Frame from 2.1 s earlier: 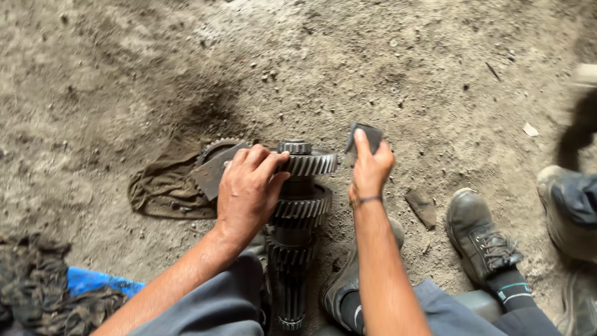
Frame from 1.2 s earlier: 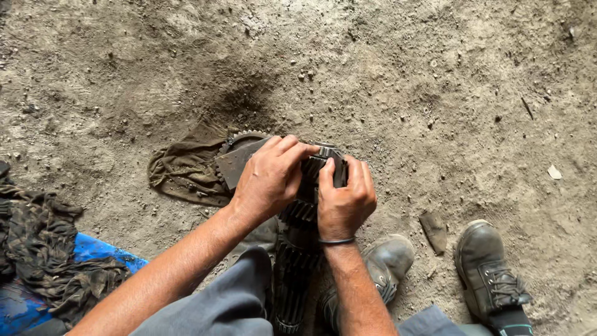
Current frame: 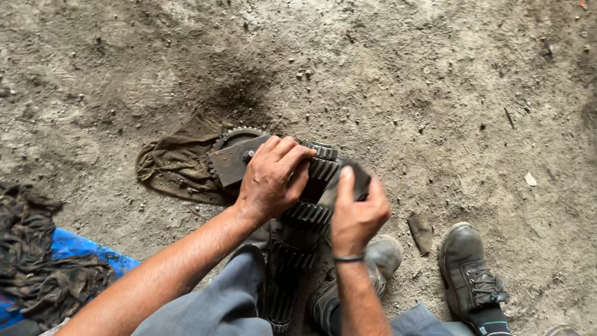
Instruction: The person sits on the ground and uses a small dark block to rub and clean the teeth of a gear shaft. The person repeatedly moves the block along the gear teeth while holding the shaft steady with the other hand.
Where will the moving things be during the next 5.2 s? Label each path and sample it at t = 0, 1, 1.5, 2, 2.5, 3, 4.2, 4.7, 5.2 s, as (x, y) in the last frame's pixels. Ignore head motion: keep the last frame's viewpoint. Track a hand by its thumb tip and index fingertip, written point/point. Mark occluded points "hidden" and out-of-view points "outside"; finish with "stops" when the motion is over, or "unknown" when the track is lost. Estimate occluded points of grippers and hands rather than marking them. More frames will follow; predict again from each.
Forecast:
small dark abrasive block: (353, 182) (344, 189) (356, 166) (341, 189) (348, 184) (347, 185) (348, 194) (361, 175) (369, 163)
right hand: (347, 177)/(348, 181) (344, 177)/(354, 176) (343, 168)/(347, 172) (339, 171)/(349, 166) (342, 182)/(350, 179) (348, 165)/(354, 163) (351, 170)/(360, 171) (349, 169)/(353, 175) (363, 159)/(362, 156)

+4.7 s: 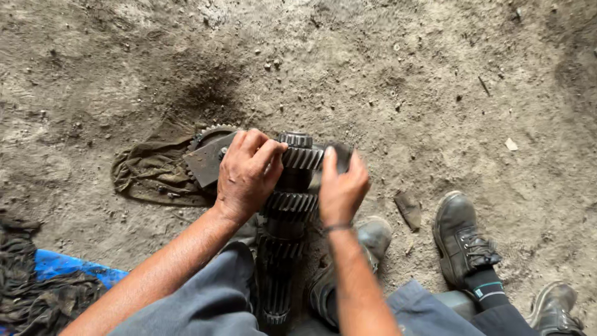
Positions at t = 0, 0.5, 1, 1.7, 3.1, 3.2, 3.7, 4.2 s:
small dark abrasive block: (340, 158) (347, 145) (341, 150) (338, 154) (332, 153) (327, 150) (311, 147) (312, 157)
left hand: (278, 157)/(279, 148) (275, 155)/(278, 149) (276, 155)/(277, 150) (276, 156)/(278, 149) (271, 147)/(272, 139) (270, 144)/(271, 139) (250, 156)/(254, 147) (194, 134)/(194, 115)
right hand: (326, 153)/(332, 159) (340, 142)/(340, 139) (326, 155)/(327, 160) (326, 158)/(329, 162) (324, 147)/(329, 149) (323, 144)/(326, 147) (303, 145)/(310, 147) (305, 155)/(313, 158)

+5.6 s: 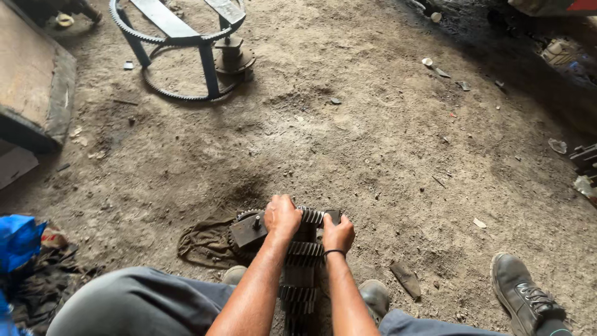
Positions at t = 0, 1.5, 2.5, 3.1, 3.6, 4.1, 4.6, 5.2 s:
right hand: (323, 217)/(331, 224) (320, 208)/(326, 212) (317, 209)/(321, 212) (324, 207)/(330, 212) (318, 211)/(323, 214) (324, 208)/(328, 212) (321, 209)/(328, 216) (324, 205)/(331, 208)

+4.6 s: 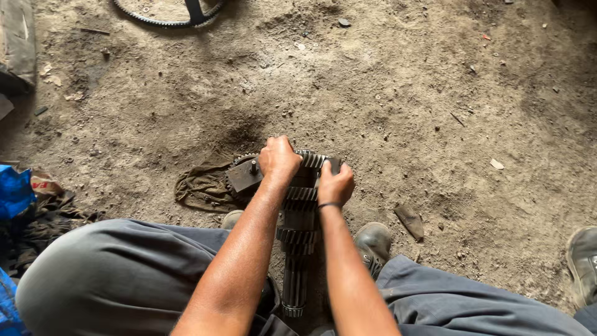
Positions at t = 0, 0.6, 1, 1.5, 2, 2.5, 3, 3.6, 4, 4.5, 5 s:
small dark abrasive block: (333, 165) (331, 165) (328, 169) (338, 154) (334, 159) (333, 165) (336, 150) (336, 162) (336, 156) (335, 164) (337, 161)

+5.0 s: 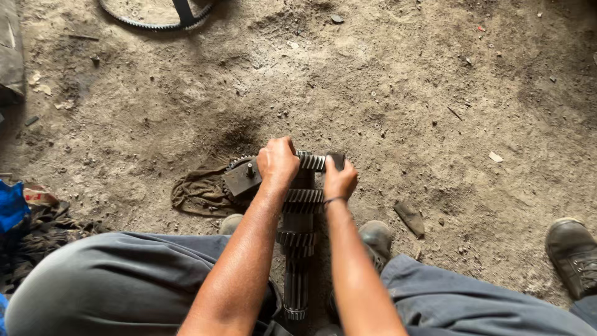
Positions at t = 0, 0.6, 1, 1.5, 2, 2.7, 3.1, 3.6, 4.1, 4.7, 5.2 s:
small dark abrasive block: (336, 161) (354, 162) (336, 166) (336, 160) (334, 164) (349, 162) (337, 171) (336, 161) (334, 169) (334, 163) (333, 172)
left hand: (287, 154)/(290, 150) (289, 154)/(290, 149) (288, 153)/(289, 148) (288, 158)/(287, 147) (289, 156)/(288, 150) (293, 159)/(283, 148) stops
right hand: (326, 156)/(333, 161) (345, 152)/(347, 154) (330, 159)/(335, 161) (325, 162)/(330, 164) (330, 160)/(334, 163) (341, 157)/(345, 157) (330, 166)/(334, 166) (328, 164)/(331, 164) (326, 165)/(329, 164) stops

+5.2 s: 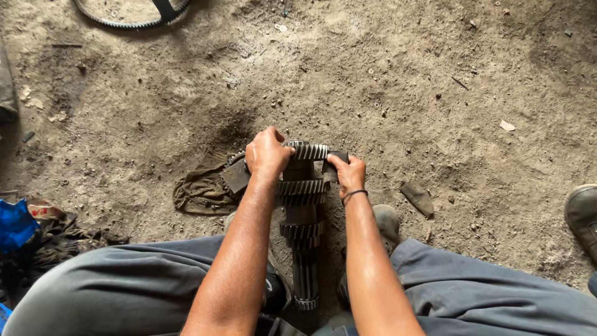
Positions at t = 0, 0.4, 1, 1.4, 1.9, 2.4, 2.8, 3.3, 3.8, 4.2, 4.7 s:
small dark abrasive block: (338, 159) (336, 155) (333, 160) (329, 160) (327, 150) (323, 163) (332, 159) (329, 147) (329, 162) stops
right hand: (328, 152)/(330, 150) (329, 151)/(331, 149) (322, 153)/(324, 151) (321, 152)/(323, 151) (323, 151)/(326, 150) (319, 160)/(323, 154) (332, 155)/(337, 151) (323, 152)/(328, 149) (322, 154)/(324, 154) (322, 152)/(324, 153) (328, 157)/(329, 156)

